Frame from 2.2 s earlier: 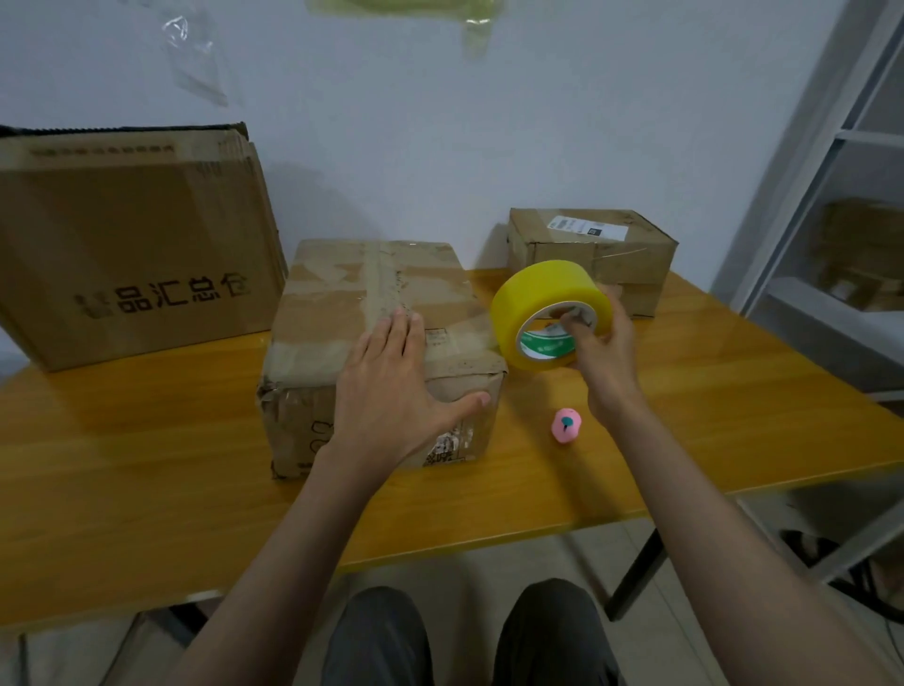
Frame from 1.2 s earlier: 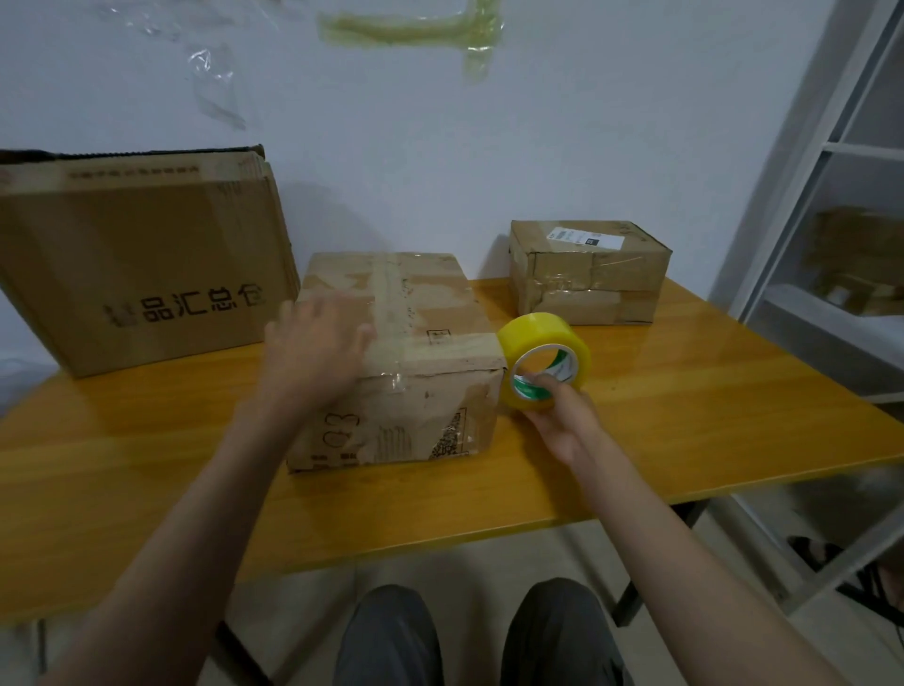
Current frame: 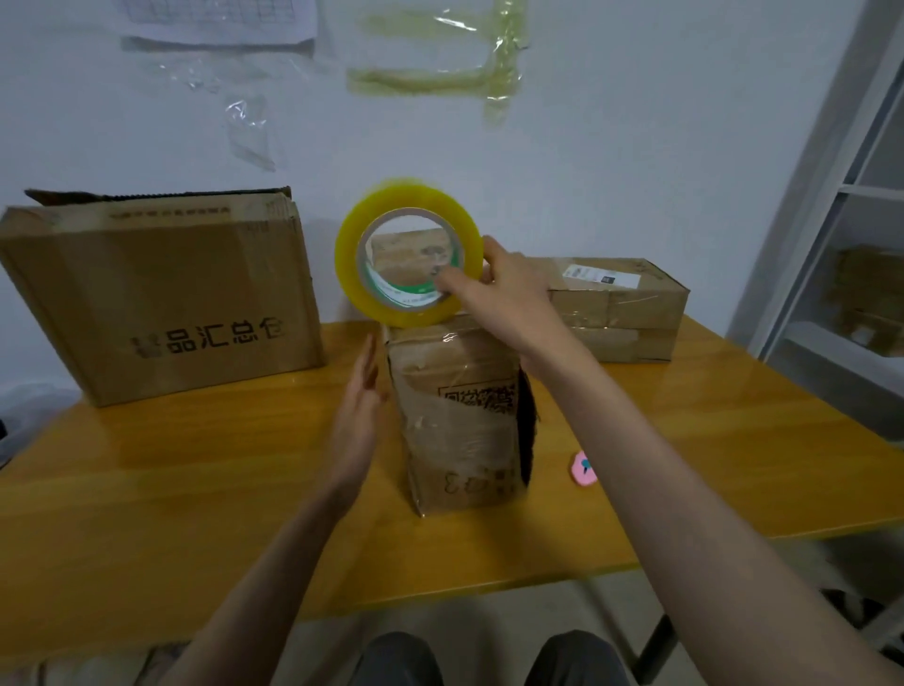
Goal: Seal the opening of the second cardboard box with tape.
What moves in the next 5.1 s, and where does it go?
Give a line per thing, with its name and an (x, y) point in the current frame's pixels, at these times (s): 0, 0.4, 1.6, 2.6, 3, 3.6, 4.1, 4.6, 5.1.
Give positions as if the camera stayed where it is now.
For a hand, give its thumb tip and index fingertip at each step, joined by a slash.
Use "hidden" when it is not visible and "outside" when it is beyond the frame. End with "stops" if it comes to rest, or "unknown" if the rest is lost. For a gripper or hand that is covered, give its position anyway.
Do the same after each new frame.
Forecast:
worn taped cardboard box with QR code: (455, 379) (460, 382) (462, 375) (444, 381) (446, 380) (441, 374) (383, 380) (427, 400) (422, 395)
yellow packing tape roll: (410, 255) (424, 254) (527, 242) (471, 245) (504, 244) (566, 322) (427, 305) (367, 361) (349, 351)
left hand: (385, 377)/(377, 337) (455, 342)/(426, 277) (440, 341)/(424, 285) (509, 347)/(439, 300) (510, 351)/(427, 298) (497, 343)/(412, 288) (343, 327)/(295, 309) (392, 451)/(350, 373) (382, 437)/(344, 369)
right hand: (434, 270)/(448, 271) (429, 265)/(446, 268) (529, 263)/(537, 237) (486, 233)/(487, 232) (518, 239)/(516, 251) (574, 312)/(576, 297) (433, 334)/(445, 306) (386, 366)/(408, 335) (384, 359)/(387, 317)

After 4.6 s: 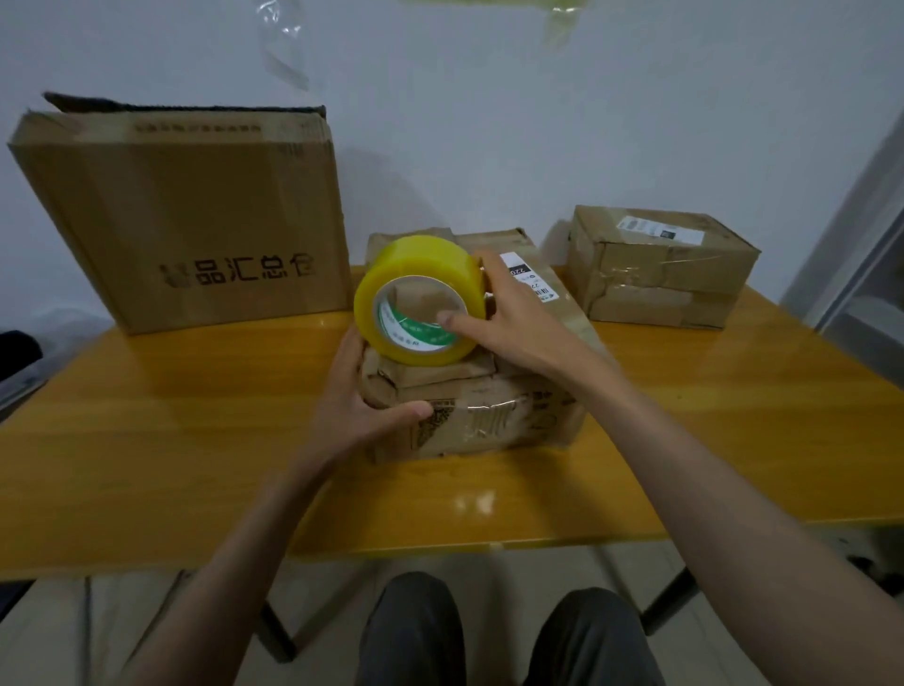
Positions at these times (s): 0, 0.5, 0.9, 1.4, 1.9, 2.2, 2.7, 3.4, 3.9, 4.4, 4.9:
worn taped cardboard box with QR code: (473, 351) (467, 346) (471, 341) (474, 342) (480, 342) (479, 343) (474, 336) (452, 333) (451, 331) (456, 329) (445, 326)
yellow packing tape roll: (420, 301) (400, 288) (589, 258) (632, 280) (672, 328) (665, 339) (636, 371) (611, 377) stops
small pink cutter: (632, 433) (632, 433) (632, 433) (632, 433) (632, 433) (632, 433) (632, 433) (632, 433) (655, 410) (588, 373) (504, 326)
left hand: (436, 401)/(389, 316) (424, 386)/(383, 311) (422, 384)/(388, 315) (423, 388)/(389, 312) (430, 387)/(394, 316) (430, 385)/(394, 315) (418, 388)/(397, 312) (432, 391)/(388, 304) (435, 389)/(392, 308) (429, 385)/(428, 359) (428, 372)/(388, 345)
right hand: (432, 310)/(455, 279) (431, 303)/(435, 256) (622, 254)/(591, 191) (671, 272)/(643, 207) (692, 314)/(663, 270) (687, 334)/(657, 286) (634, 366)/(651, 315) (596, 401)/(611, 390) (631, 414)/(636, 406) (571, 290)/(550, 279) (468, 352)/(461, 303)

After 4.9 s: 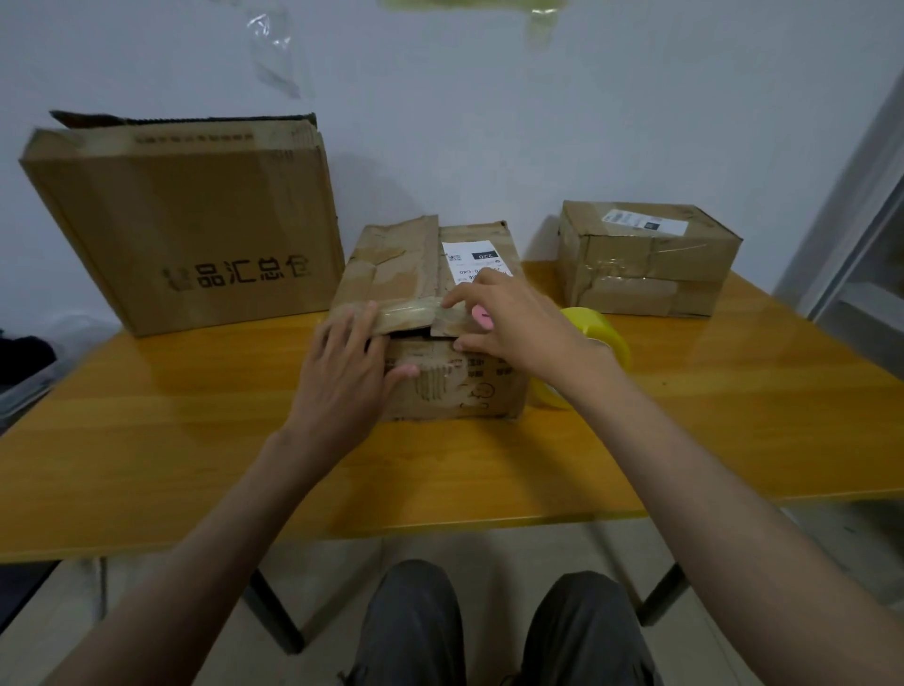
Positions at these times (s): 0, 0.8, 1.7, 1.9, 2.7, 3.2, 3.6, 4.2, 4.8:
small pink cutter: (482, 315) (472, 315) (601, 300) (601, 308) (564, 302) (574, 326) (635, 342) hidden hidden
left hand: (413, 361)/(377, 338) (412, 349)/(382, 330) (560, 287)/(567, 293) (565, 303)/(569, 321) (551, 304)/(561, 314) (569, 313)/(575, 324) (579, 314)/(580, 322) (575, 321)/(583, 326) (581, 312)/(574, 315)
right hand: (451, 341)/(444, 295) (463, 332)/(440, 297) (600, 310)/(582, 291) (602, 312)/(582, 298) (560, 308)/(567, 317) (570, 330)/(577, 335) (632, 333)/(617, 344) (583, 378)/(585, 327) (567, 377)/(597, 360)

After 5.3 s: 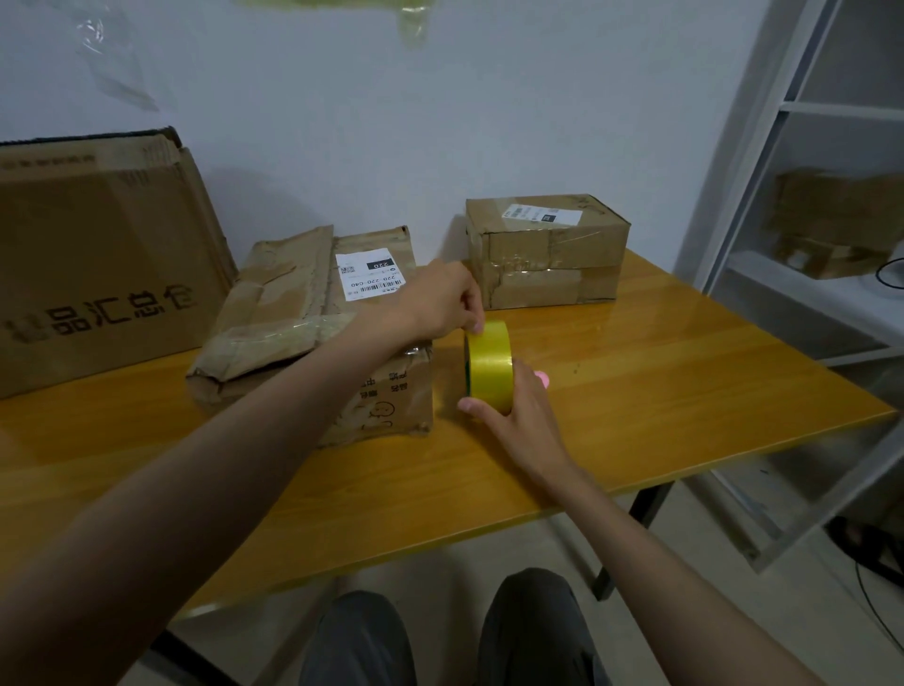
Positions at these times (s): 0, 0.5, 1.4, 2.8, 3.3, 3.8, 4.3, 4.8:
left hand: (477, 328)/(479, 325) (458, 314)/(473, 317) (501, 355)/(487, 320) (519, 364)/(508, 322) (514, 361)/(504, 316) (518, 367)/(512, 314) (515, 370)/(511, 320) (516, 354)/(495, 326)
right hand: (461, 396)/(487, 369) (465, 395)/(488, 373) (463, 396)/(488, 371) (468, 402)/(487, 386) (467, 399)/(485, 382) (468, 402)/(485, 391) (467, 402)/(485, 380) (463, 402)/(483, 372)

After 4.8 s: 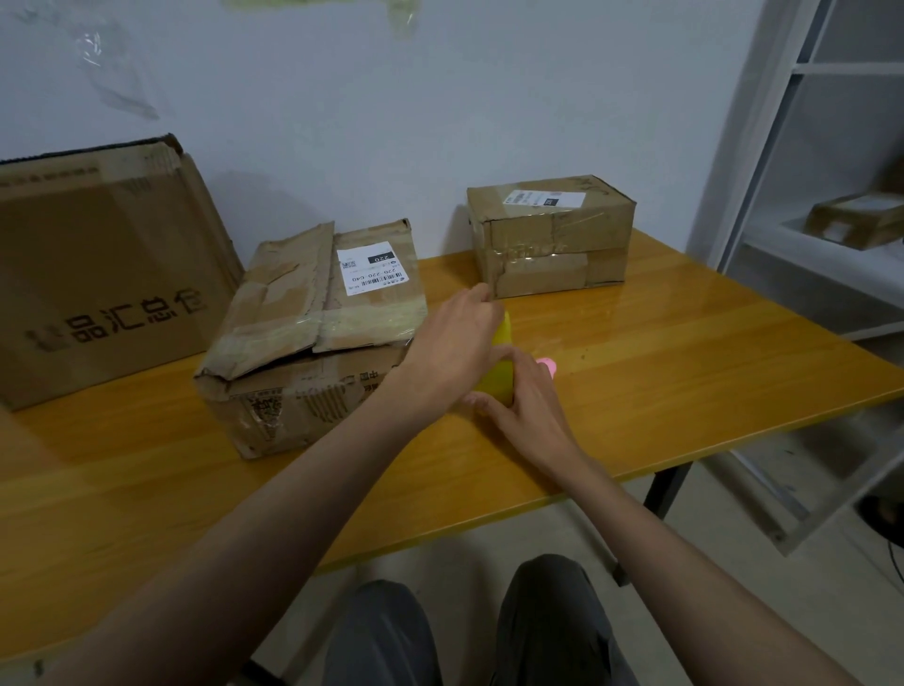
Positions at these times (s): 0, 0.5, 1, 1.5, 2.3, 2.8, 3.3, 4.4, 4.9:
yellow packing tape roll: (496, 356) (491, 359) (490, 360) (490, 358) (500, 355) (501, 356) (511, 373) (517, 383) (516, 381)
left hand: (519, 340)/(497, 313) (483, 310)/(488, 315) (482, 316)/(488, 318) (480, 319)/(486, 318) (505, 298)/(507, 305) (496, 342)/(497, 330) (528, 403)/(501, 323) (534, 426)/(515, 343) (535, 421)/(513, 343)
right hand: (468, 390)/(488, 360) (468, 387)/(491, 367) (467, 388)/(490, 368) (466, 388)/(488, 365) (476, 371)/(497, 352) (479, 373)/(499, 358) (520, 322)/(506, 343) (520, 361)/(505, 363) (503, 364)/(503, 365)

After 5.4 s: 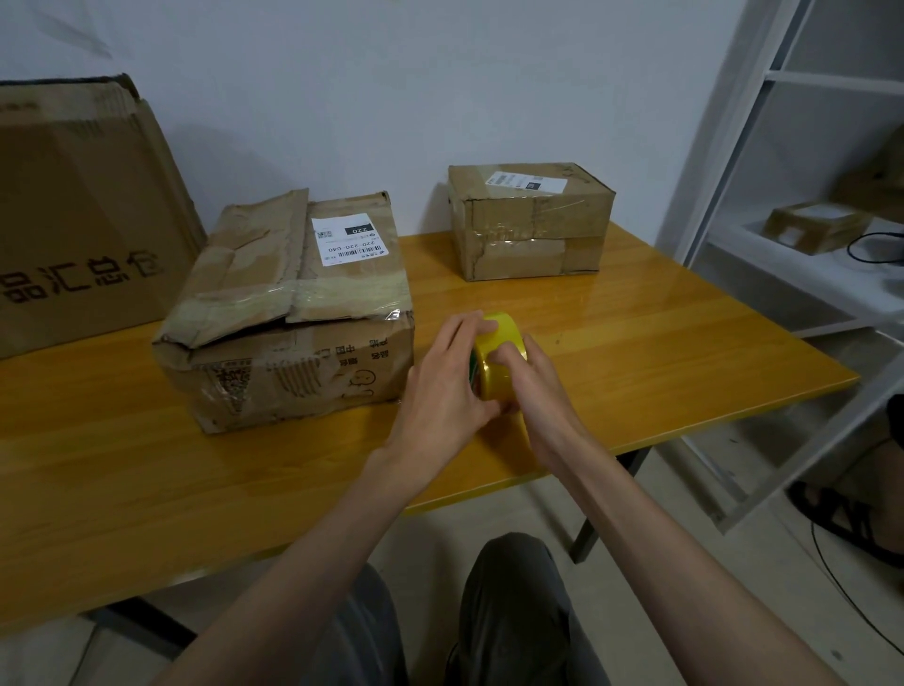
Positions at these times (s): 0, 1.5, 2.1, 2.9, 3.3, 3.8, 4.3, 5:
yellow packing tape roll: (499, 362) (492, 368) (487, 367) (485, 371) (484, 370) stops
left hand: (510, 400)/(497, 324) (498, 362)/(463, 324) (467, 362)/(480, 368) (477, 353)/(492, 343) (466, 359)/(486, 363) (477, 356)/(483, 366) (469, 354)/(471, 345) (461, 333)/(469, 331)
right hand: (485, 348)/(495, 331) (504, 339)/(477, 343) (497, 349)/(477, 358) (500, 341)/(474, 346) (496, 331)/(482, 353) (501, 337)/(488, 352) (494, 318)/(475, 359) (492, 319)/(478, 357)

